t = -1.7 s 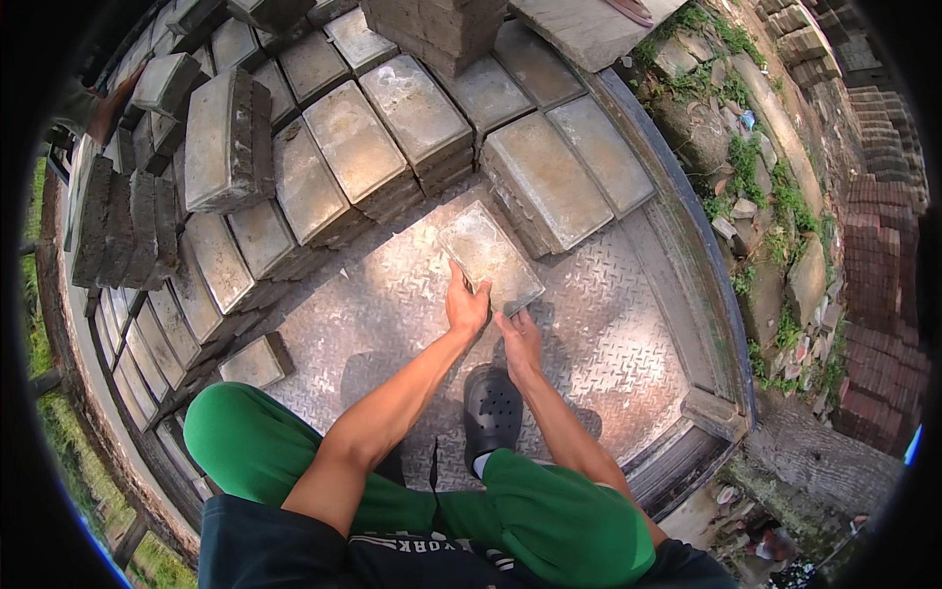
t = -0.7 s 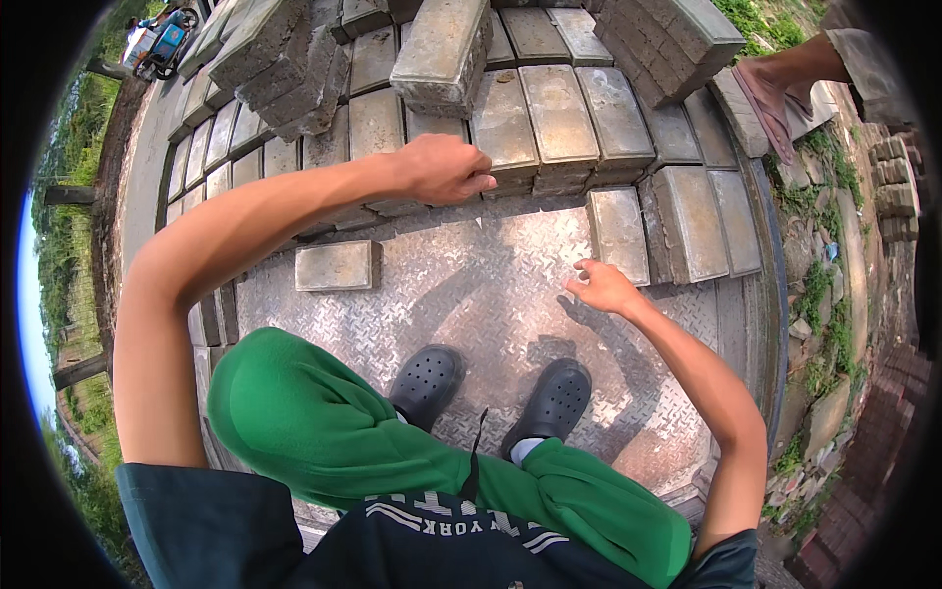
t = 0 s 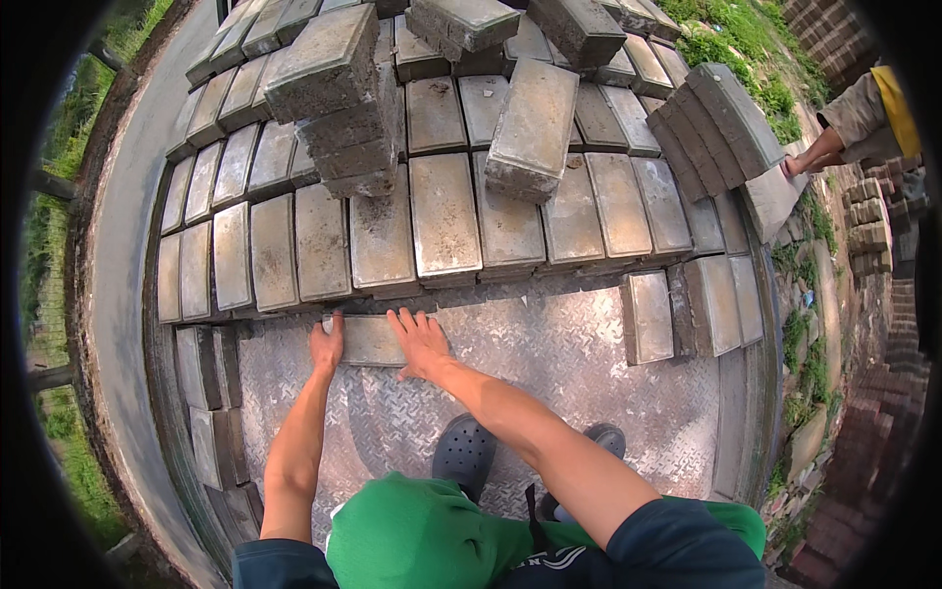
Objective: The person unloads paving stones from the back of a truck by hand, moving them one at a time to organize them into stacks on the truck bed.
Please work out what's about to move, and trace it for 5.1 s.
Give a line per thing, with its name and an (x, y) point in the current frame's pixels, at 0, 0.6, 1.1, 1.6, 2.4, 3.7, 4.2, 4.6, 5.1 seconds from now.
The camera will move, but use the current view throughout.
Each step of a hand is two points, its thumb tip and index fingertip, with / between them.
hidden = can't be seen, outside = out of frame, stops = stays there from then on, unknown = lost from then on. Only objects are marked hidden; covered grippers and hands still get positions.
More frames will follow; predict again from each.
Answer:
tan-gray concrete paver: (369, 340) (401, 344) (634, 359) (654, 338) (642, 315) (644, 304) (667, 306) stops
pair of tan concrete pavers: (531, 127) (531, 127) (531, 127) (531, 127) (531, 127) (531, 127) (531, 127) (531, 127) (538, 152)
left hand: (339, 316)/(322, 326) (376, 373)/(364, 308) (588, 356)/(627, 306) (625, 328)/(600, 291) (646, 297)/(638, 305) (654, 296)/(629, 301) (648, 197)/(614, 220) (510, 71)/(482, 61) (510, 94)/(484, 88)
right hand: (404, 377)/(403, 310) (437, 376)/(427, 319) (620, 411)/(660, 363) (636, 376)/(677, 372) (641, 344)/(634, 347) (645, 335)/(644, 356) (643, 270)/(642, 282) (482, 126)/(566, 106) (513, 175)/(577, 125)

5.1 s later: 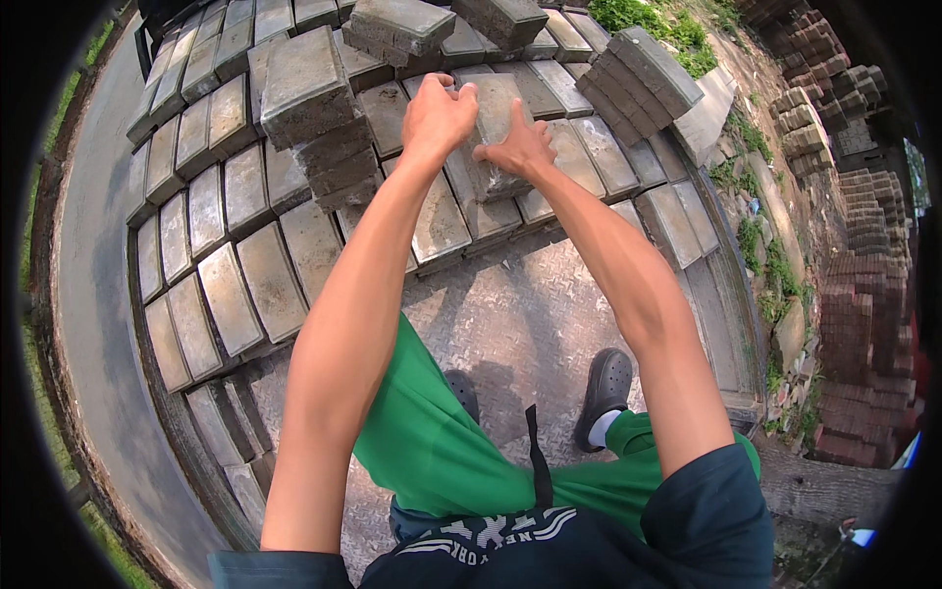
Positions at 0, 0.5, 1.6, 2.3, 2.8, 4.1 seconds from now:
pair of tan concrete pavers: (497, 133) (508, 195) (596, 286) (589, 281) (588, 261) (597, 259)
left hand: (476, 90)/(446, 87) (506, 146)/(461, 128) (568, 288)/(597, 272) (570, 271)/(527, 267) (593, 267)/(551, 250) (587, 283)/(569, 300)
right hand: (480, 157)/(524, 103) (510, 241)/(525, 167) (577, 336)/(590, 292) (615, 319)/(620, 320) (602, 300)/(581, 303) (660, 89)/(688, 63)

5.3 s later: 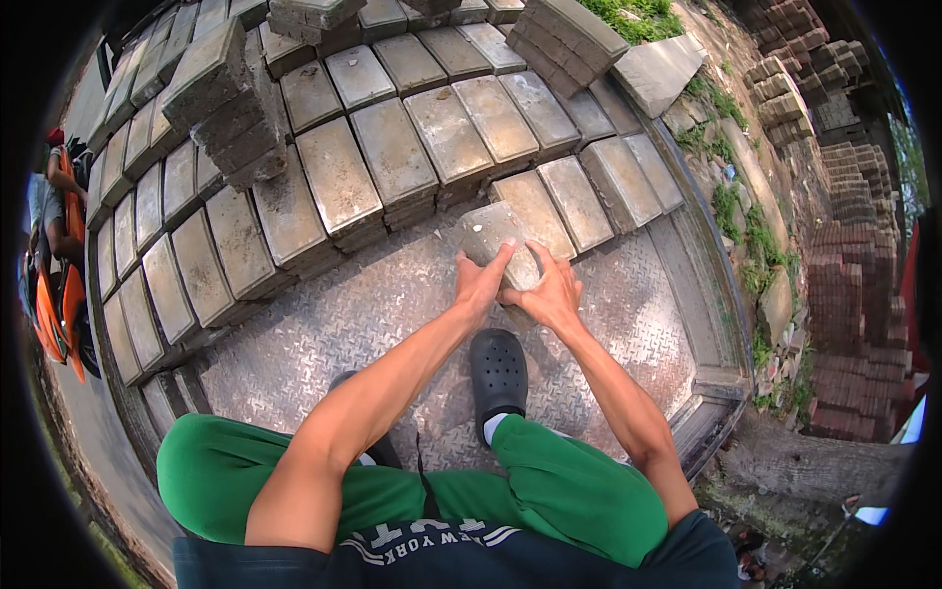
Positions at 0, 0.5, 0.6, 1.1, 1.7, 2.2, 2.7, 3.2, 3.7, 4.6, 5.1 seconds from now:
gray paver with white spot: (497, 244) (471, 263) (460, 265) (474, 253) (470, 253) (477, 252) (473, 251) (489, 240) stops
pair of brownish concrete pavers: (577, 28) (577, 28) (577, 28) hidden hidden hidden hidden hidden (583, 48) (586, 189) (579, 198)
left hand: (508, 245)/(482, 244) (458, 263)/(430, 261) (450, 267)/(421, 259) (460, 265)/(440, 262) (464, 243)/(421, 233) (469, 248)/(436, 225) (458, 243)/(431, 227) (464, 175)/(449, 143) (449, 190)/(429, 154) (445, 183)/(427, 148) (573, 210)/(537, 191)
right hand: (505, 299)/(535, 240) (473, 312)/(499, 278) (475, 314)/(499, 298) (497, 293)/(502, 281) (484, 281)/(483, 300) (480, 291)/(478, 302) (480, 283)/(483, 302) (586, 130)/(589, 120) (564, 49)/(580, 5) (559, 204)/(585, 173) (566, 243)/(604, 246)

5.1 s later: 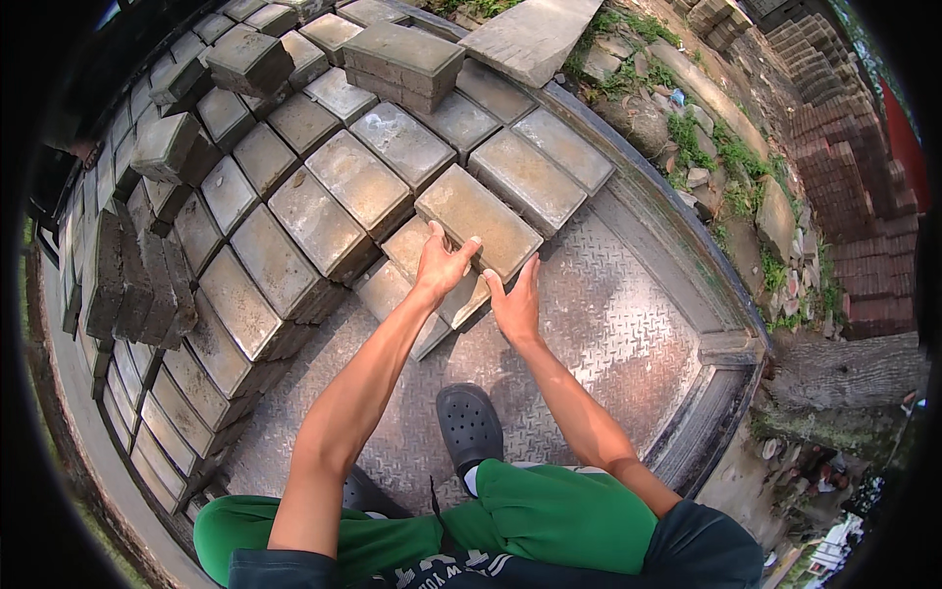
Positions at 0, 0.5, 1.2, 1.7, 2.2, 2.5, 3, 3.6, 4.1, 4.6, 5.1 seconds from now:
pair of yellowish concrete pavers: (403, 57) (403, 57) (403, 54) (402, 79) (408, 238) (423, 244) (437, 266) (439, 256) (425, 243) stops
left hand: (478, 236)/(442, 223) (461, 241)/(433, 214) (360, 257)/(331, 218) (364, 250)/(335, 212) (392, 270)/(370, 243) (432, 265)/(400, 253) (453, 289)/(413, 276) (451, 289)/(418, 266) (440, 264)/(390, 260) (453, 276)/(395, 253) (457, 272)/(406, 246)
right hand: (486, 273)/(537, 254) (494, 265)/(534, 253) (411, 80)/(422, 24) (406, 120)/(434, 60) (420, 281)/(444, 213) (435, 297)/(445, 244) (459, 327)/(490, 282) (458, 318)/(480, 279) (441, 269)/(454, 216) (401, 96)/(416, 44) (398, 109)/(421, 56)

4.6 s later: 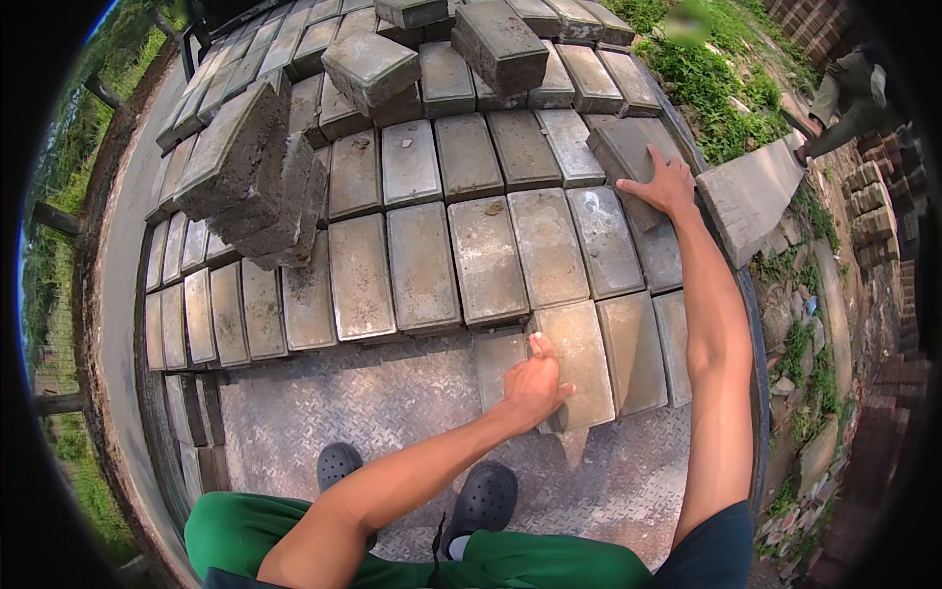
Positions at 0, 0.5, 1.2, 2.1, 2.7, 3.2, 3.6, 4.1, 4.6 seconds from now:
dark gray concrete paver: (633, 165) (627, 186) (535, 398) (486, 385) (498, 386) (494, 388) (503, 382) (511, 375) (500, 380)
left hand: (570, 388)/(533, 334) (574, 384)/(544, 330) (481, 365)/(478, 373) (477, 366)/(462, 349) (481, 382)/(473, 342) (470, 382)/(470, 340) (490, 375)/(483, 334) (505, 380)/(490, 338) (396, 302)/(360, 324)
right hand: (621, 187)/(656, 143) (612, 198)/(657, 160) (533, 416)/(602, 366) (460, 409)/(500, 391) (466, 416)/(511, 421) (456, 417)/(499, 421) (470, 414)/(507, 417) (482, 404)/(523, 417) (417, 394)/(433, 397)

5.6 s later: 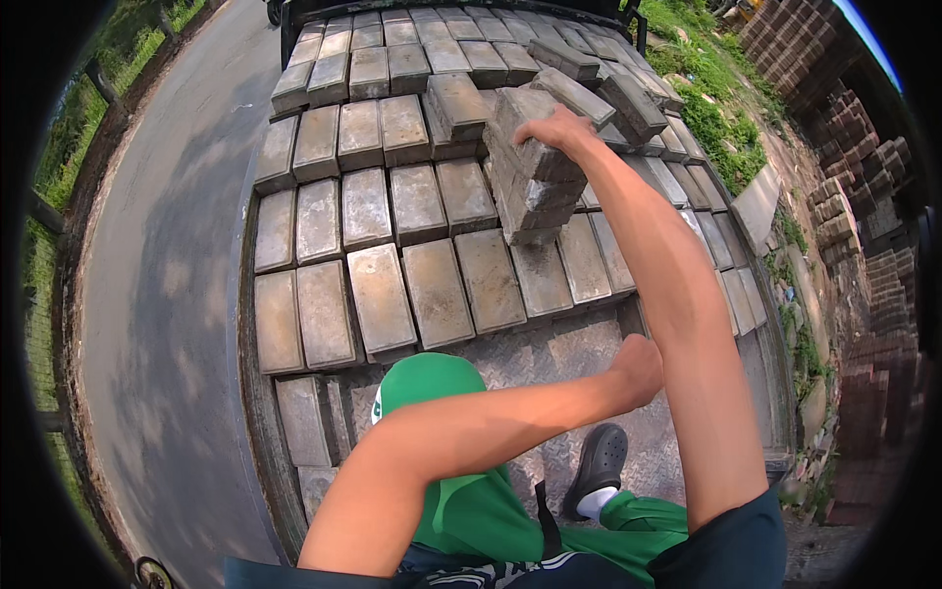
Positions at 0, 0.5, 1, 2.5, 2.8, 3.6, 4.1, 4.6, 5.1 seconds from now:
pair of dirty gray pavers: (533, 130) (641, 265) (627, 418) (648, 320) (641, 319) (641, 315) (649, 321) (643, 322) (664, 323)
left hand: (662, 370)/(670, 368) (569, 372)/(570, 368) (580, 468)/(582, 462) (582, 454)/(587, 441) (655, 380)/(634, 356) (657, 326)/(634, 325) (665, 323)/(644, 328) (654, 327)/(625, 329) (684, 331)/(650, 347)
right hand: (525, 145)/(565, 119) (639, 289)/(672, 236) (624, 436)/(647, 408) (627, 362)/(659, 366) (629, 357)/(649, 370) (620, 356)/(638, 365) (659, 368)/(658, 377) (671, 357)/(660, 365) (683, 349)/(688, 361)

